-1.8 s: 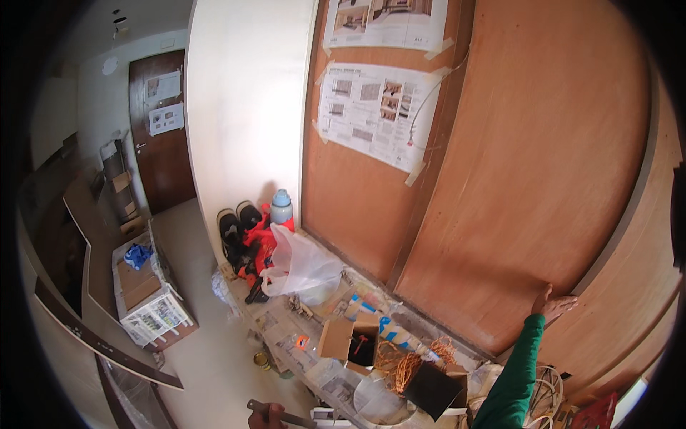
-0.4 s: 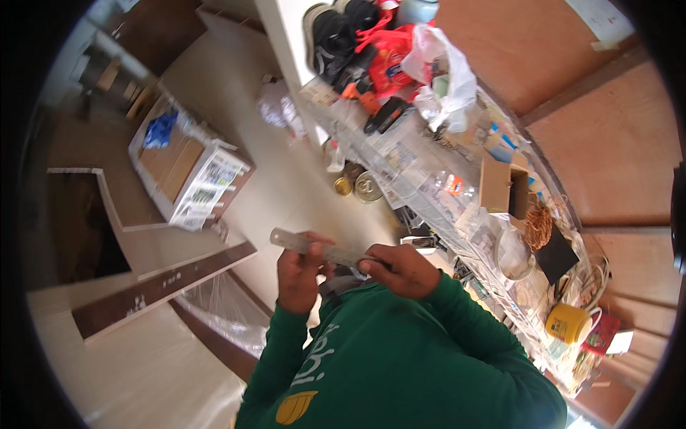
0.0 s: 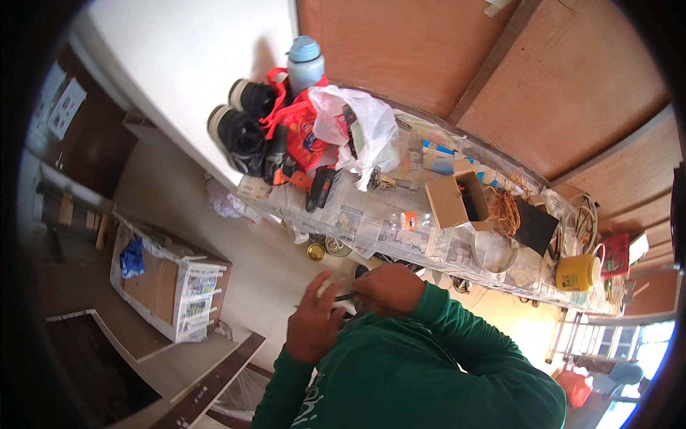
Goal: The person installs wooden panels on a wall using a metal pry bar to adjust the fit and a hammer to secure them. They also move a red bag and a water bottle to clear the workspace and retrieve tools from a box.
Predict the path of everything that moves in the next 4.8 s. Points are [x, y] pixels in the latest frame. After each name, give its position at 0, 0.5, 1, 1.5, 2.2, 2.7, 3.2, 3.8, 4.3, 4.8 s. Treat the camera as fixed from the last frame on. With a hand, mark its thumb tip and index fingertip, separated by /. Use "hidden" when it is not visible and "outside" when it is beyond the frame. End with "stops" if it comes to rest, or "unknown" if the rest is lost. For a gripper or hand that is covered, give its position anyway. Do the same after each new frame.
steel ruler: [341, 298] [343, 222] [246, 190] [185, 149] [191, 141] [220, 139] [216, 158] [204, 77] [202, 152] [234, 235]
left hand: [338, 307]/[340, 289] [344, 229]/[346, 228] [250, 186]/[253, 185] [198, 147]/[200, 153] [206, 138]/[210, 144] [223, 136]/[228, 138] [220, 156]/[222, 157] [217, 70]/[223, 78] [208, 145]/[205, 145] [219, 216]/[219, 218]
right hand: [362, 300]/[362, 293] [447, 180]/[439, 181] [416, 115]/[416, 117] [409, 107]/[408, 115] [298, 109]/[318, 77] [298, 96]/[321, 72] [305, 92]/[324, 65] [343, 74]/[360, 60] [268, 107]/[280, 77] [296, 72]/[301, 65]

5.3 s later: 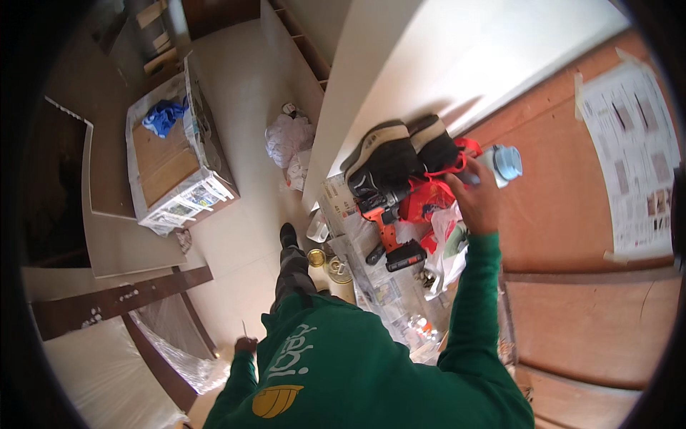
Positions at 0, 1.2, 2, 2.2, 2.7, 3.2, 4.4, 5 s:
steel ruler: [245, 334] [170, 287] [318, 215] [375, 189] [380, 175] [360, 168] [390, 164] [356, 184]
pair of black sneakers: [399, 159] [462, 153] [432, 252] [432, 269] [451, 316] [469, 355] [441, 340] [320, 298]
orange and black cordless drill: [389, 234] [389, 234] [389, 234] [379, 211] [408, 219] [388, 202] hidden [392, 158]
left hand: [250, 340]/[246, 345] [177, 291]/[178, 294] [380, 189]/[372, 182] [388, 214]/[371, 193] [403, 212]/[376, 192] [377, 190]/[367, 158] [412, 177]/[403, 152] [375, 192]/[373, 177]
right hand: [447, 174]/[464, 158] [481, 184]/[487, 172] [475, 284]/[473, 262] [471, 299]/[469, 278] [472, 351]/[477, 333] [486, 367]/[498, 351] [468, 341]/[482, 320] [362, 322]/[359, 285]

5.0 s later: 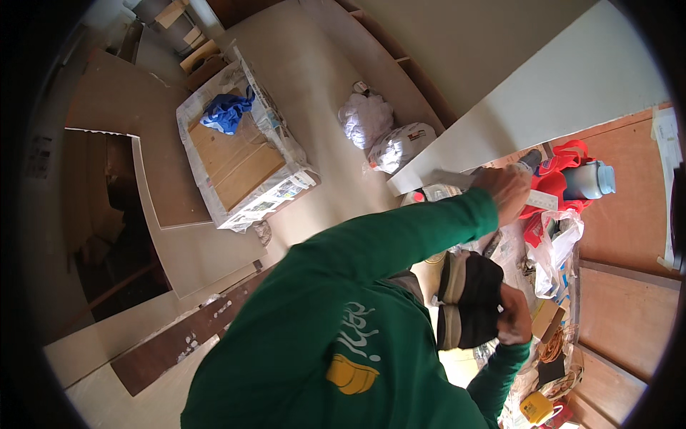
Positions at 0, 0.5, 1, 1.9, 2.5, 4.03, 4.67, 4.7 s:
steel ruler: [495, 190] [240, 231] hidden hidden [292, 190] [577, 221] [592, 223] [593, 223]
pair of black sneakers: [469, 300] [352, 159] [417, 80] [432, 94] stops
orange and black cordless drill: [525, 166] [499, 184] stops
left hand: [514, 200]/[510, 184] [256, 231]/[250, 237] [300, 294]/[296, 305] [258, 253]/[256, 256] [287, 200]/[291, 199] [590, 124]/[584, 118] [559, 136]/[552, 129] [558, 137]/[551, 128]
right hand: [495, 315]/[499, 285] [375, 171]/[365, 158] [403, 95]/[402, 94] [360, 135]/[366, 130] [374, 247]/[381, 235] [574, 209]/[570, 212] [595, 232]/[590, 235] [596, 232]/[590, 235]

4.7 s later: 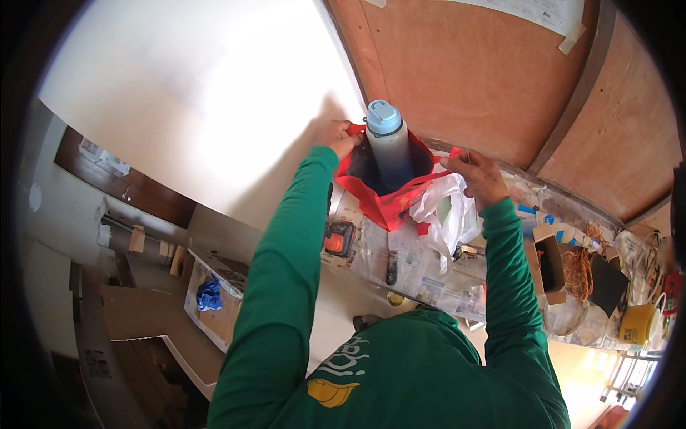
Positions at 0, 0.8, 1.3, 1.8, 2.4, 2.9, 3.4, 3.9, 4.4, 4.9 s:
steel ruler: [450, 152] [453, 129] [509, 171] [543, 204] [386, 268] [377, 295] [393, 287] [390, 304] [387, 321] [384, 336]
light blue water bottle: [388, 140] [388, 121] [359, 112] hidden hidden [188, 350] [184, 330] [182, 332] [196, 329] [200, 335]
red tote bag: [390, 193] [393, 186] [363, 199] [285, 394] [223, 416] [220, 370] [212, 346] [207, 338] [216, 335] [220, 342]
left hand: [360, 135]/[355, 134] [405, 138]/[401, 140] outside/[373, 16] [162, 326]/[220, 338] [173, 377]/[194, 382] [167, 351]/[179, 354] [175, 336]/[179, 335] [182, 336]/[188, 336] [196, 343]/[196, 339] [191, 347]/[190, 343]
right hand: [447, 161]/[454, 167] [439, 122]/[435, 129] [513, 196]/[507, 200] [533, 189]/[527, 189] [380, 279]/[390, 280] [372, 306]/[384, 300] [389, 297]/[401, 294] [372, 291]/[378, 290] [385, 323]/[392, 322] [376, 346]/[386, 349]

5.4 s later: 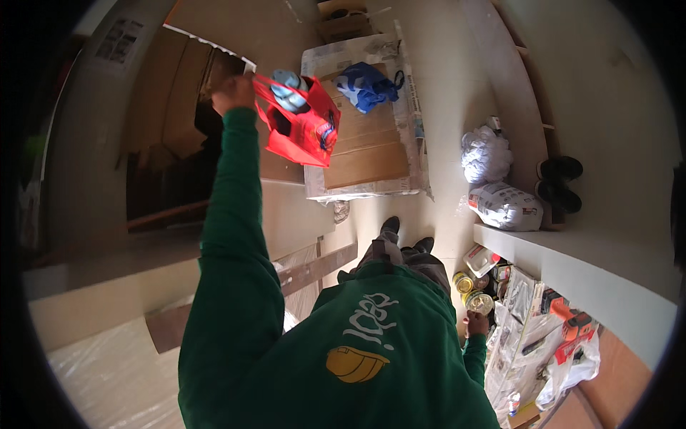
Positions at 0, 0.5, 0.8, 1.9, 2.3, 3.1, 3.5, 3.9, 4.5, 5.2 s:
steel ruler: hidden hidden hidden hidden hidden [394, 305] [421, 354] [444, 395] outside outside
light blue water bottle: [288, 92] [123, 75] [100, 86] [166, 32] [181, 26] hidden hidden hidden hidden hidden
red tote bag: [303, 127] [172, 128] [137, 140] [182, 62] [188, 62] hidden hidden hidden hidden hidden
white plastic bag: [571, 363] [571, 363] [571, 363] [571, 363] [571, 363] [571, 363] [571, 363] [571, 363] [569, 360] [540, 395]
left hand: [248, 73]/[240, 80] [63, 74]/[65, 79] unknown
right hand: [468, 312]/[464, 316] [469, 280]/[469, 282] [454, 271]/[454, 274] [454, 273]/[454, 280] [458, 280]/[457, 288] [389, 306]/[381, 309] [412, 350]/[406, 351] [437, 389]/[438, 390] [471, 428]/[472, 423] outside

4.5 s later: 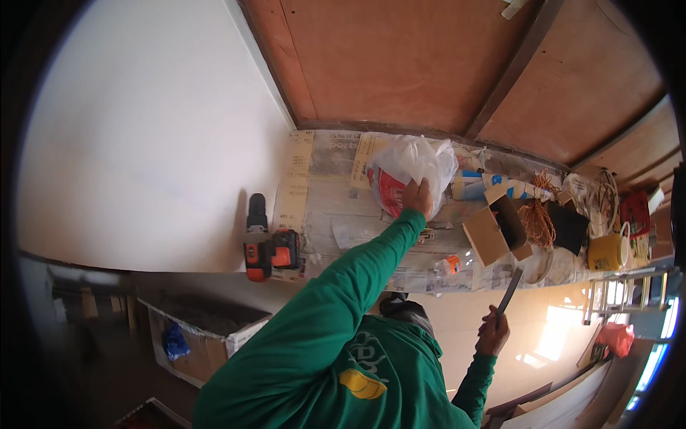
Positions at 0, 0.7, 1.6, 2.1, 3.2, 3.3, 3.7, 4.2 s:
steel ruler: [506, 298] [555, 184] [352, 129] [360, 133] [362, 139] [365, 133] [364, 119] [363, 122]
white plastic bag: [412, 174] [466, 211] [481, 201] stops
left hand: [427, 180]/[426, 178] [484, 257]/[483, 241] [360, 128]/[363, 127] [359, 128]/[353, 125] [341, 131]/[342, 130] [345, 125]/[347, 125] [347, 113]/[347, 110] [348, 117]/[344, 117]
right hand: [495, 314]/[490, 310] [548, 208]/[544, 198] [395, 144]/[398, 136] [388, 156]/[387, 159] [390, 154]/[393, 155] [394, 148]/[396, 148] [392, 137]/[390, 134] [389, 136]/[393, 133]

